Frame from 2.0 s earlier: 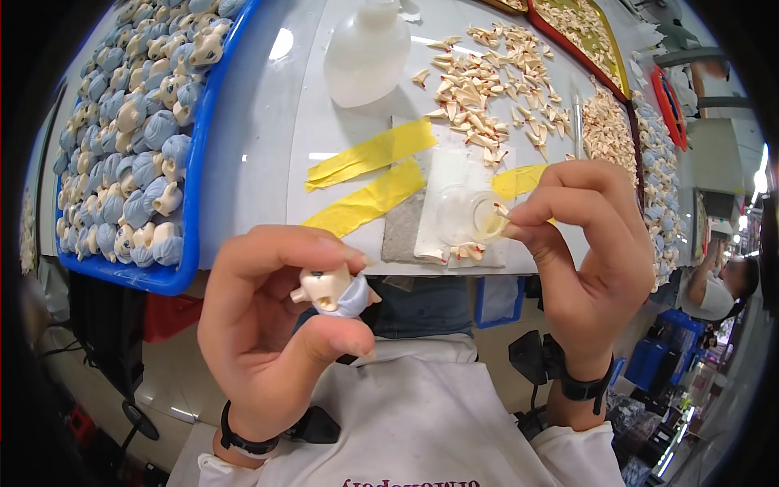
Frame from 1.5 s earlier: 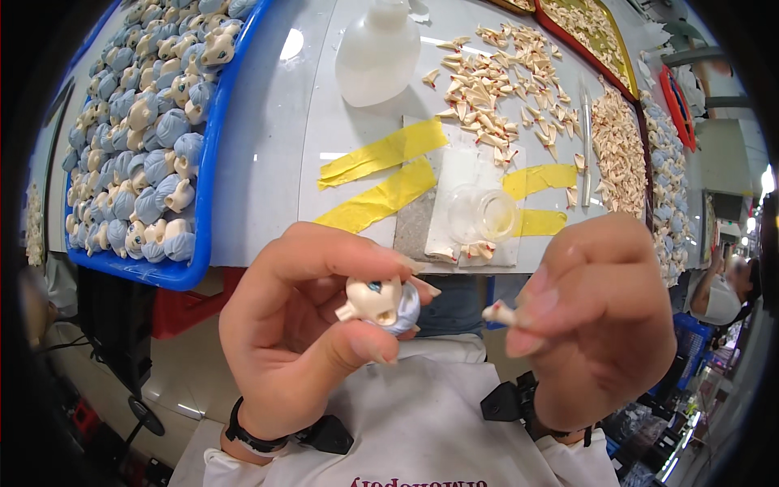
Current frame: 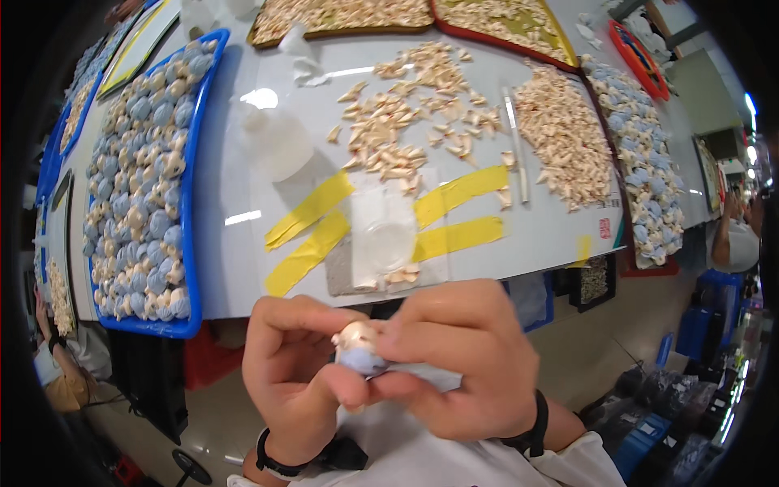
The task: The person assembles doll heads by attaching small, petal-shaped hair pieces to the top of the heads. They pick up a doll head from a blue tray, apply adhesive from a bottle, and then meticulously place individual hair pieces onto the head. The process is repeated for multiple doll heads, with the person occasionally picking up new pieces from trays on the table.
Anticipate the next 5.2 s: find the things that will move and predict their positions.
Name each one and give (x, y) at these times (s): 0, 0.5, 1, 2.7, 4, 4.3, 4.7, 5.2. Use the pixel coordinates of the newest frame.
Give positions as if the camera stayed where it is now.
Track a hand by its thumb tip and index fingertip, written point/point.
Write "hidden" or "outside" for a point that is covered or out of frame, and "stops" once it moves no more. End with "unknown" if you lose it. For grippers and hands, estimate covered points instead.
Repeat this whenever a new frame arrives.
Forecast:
blue-haired doll head: (359, 348) (570, 253) (657, 175) hidden hidden hidden hidden hidden
blue-haired doll head: hidden hidden hidden (108, 294) (318, 354) (376, 371) (389, 389) (267, 325)
cream petal-shaped piece with red tip: hidden hidden hidden hidden (467, 359) (429, 401) (397, 394) (272, 346)
left hand: (355, 395)/(312, 307) (436, 369)/(427, 315) (232, 344)/(229, 311) (115, 313)/(101, 270) (340, 398)/(323, 323) (387, 404)/(373, 346) (400, 401)/(373, 357) (321, 371)/(249, 296)
right hand: (383, 377)/(392, 335) (583, 272)/(605, 225) (658, 182)/(659, 166) (629, 135)/(628, 132) (450, 350)/(505, 305) (404, 422)/(472, 372) (407, 378)/(400, 385) (508, 161)/(511, 141)

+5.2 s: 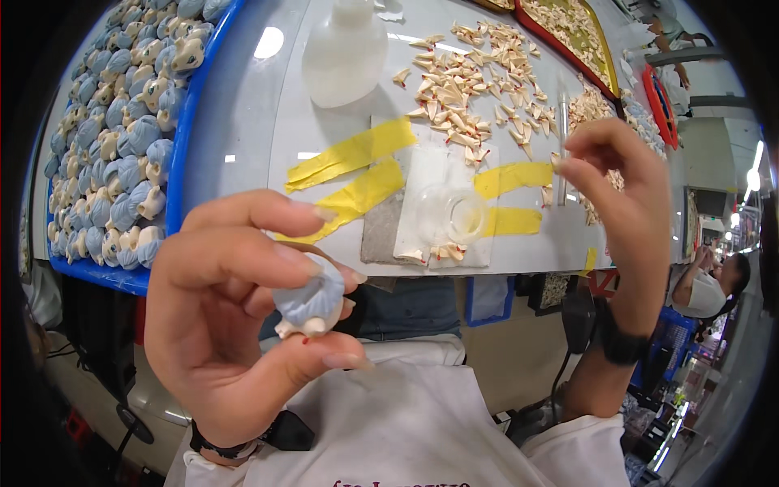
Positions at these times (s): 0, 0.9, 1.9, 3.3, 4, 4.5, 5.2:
blue-haired doll head: (309, 296) (317, 295) (393, 324) (664, 219) hidden hidden hidden
blue-haired doll head: hidden hidden hidden hidden (64, 193) (63, 219) (316, 307)
cream petal-shaped piece with red tip: (314, 328) (299, 311) (354, 321) hidden hidden hidden hidden
cream petal-shaped piece with red tip: hidden (598, 279) (519, 263) hidden hidden hidden hidden
cream petal-shaped piece with red tip: hidden hidden hidden hidden hidden (645, 212) (611, 207)
left hand: (384, 364)/(282, 247) (369, 354)/(307, 246) (419, 403)/(376, 271) (72, 216)/(62, 172) (73, 171)/(85, 140) (61, 249)/(60, 200) (331, 358)/(293, 252)
right hand: (571, 168)/(578, 150) (592, 294)/(595, 265) (504, 288)/(534, 270) (664, 224)/(668, 208) (639, 174)/(638, 169) (658, 218)/(657, 212) (615, 208)/(628, 200)

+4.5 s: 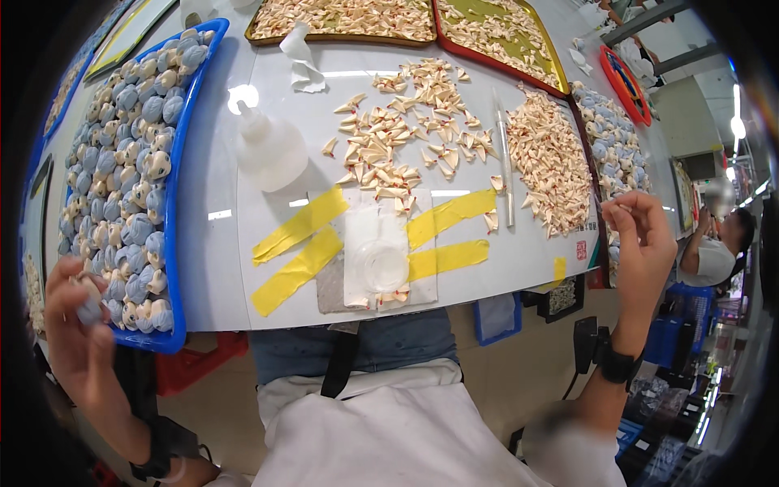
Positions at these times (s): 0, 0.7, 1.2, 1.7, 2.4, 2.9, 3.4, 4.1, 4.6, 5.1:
blue-haired doll head: (89, 302) (271, 354) (253, 346) (319, 355) (372, 384) (376, 394) (321, 354) (294, 349) (289, 346) (300, 357)
cream petal-shaped piece with red tip: (607, 203) (539, 220) (401, 266) (455, 297) (406, 409) (385, 393) (336, 362) (296, 357) (278, 352) (283, 367)
left hand: (92, 324)/(84, 288) (275, 387)/(256, 315) (237, 362)/(246, 307) (331, 377)/(322, 330) (404, 431)/(366, 358) (407, 415)/(365, 365) (348, 388)/(304, 332) (335, 382)/(280, 309) (320, 380)/(281, 301) (343, 395)/(291, 342)
right hand: (622, 206)/(621, 199) (544, 220)/(555, 208) (424, 269)/(428, 246) (447, 310)/(481, 275) (399, 421)/(432, 385) (404, 366)/(412, 376) (461, 173)/(467, 167) (489, 184)/(491, 166) (490, 177)/(486, 171) (479, 245)/(487, 231)

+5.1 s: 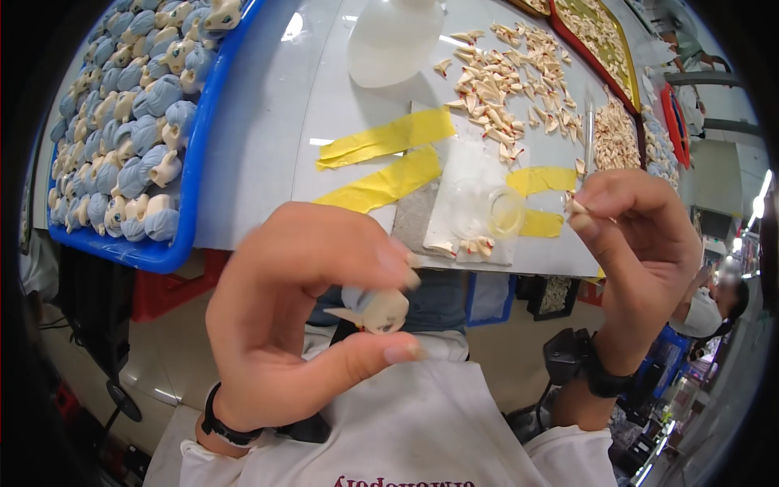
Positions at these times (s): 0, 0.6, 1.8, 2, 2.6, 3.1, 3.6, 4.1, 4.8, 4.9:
blue-haired doll head: (375, 304) (400, 321) (677, 236) (669, 243) hidden hidden hidden hidden hidden hidden
blue-haired doll head: hidden hidden hidden hidden hidden (105, 84) (112, 193) (386, 281) (424, 289) (441, 296)
cream petal-shaped piece with red tip: (575, 206) (526, 218) hidden hidden hidden hidden hidden hidden hidden hidden
cream petal-shaped piece with red tip: hidden hidden hidden hidden hidden hidden (657, 214) (607, 199) (539, 306) (521, 329)
left hand: (415, 362)/(377, 280) (434, 403)/(389, 276) (299, 250)/(230, 138) (118, 156)/(107, 77) (203, 64)/outside (112, 101)/(125, 64) (127, 252)/(108, 145) (434, 349)/(362, 215) (476, 391)/(414, 232) (490, 390)/(433, 234)
right hand: (585, 219)/(603, 207) (540, 230)/(560, 222) (673, 234)/(678, 211) (670, 245)/(672, 231) (624, 206)/(627, 194) (644, 196)/(645, 195) (667, 219)/(665, 206) (615, 204)/(629, 189) (533, 248)/(561, 232) (519, 322)/(560, 299)

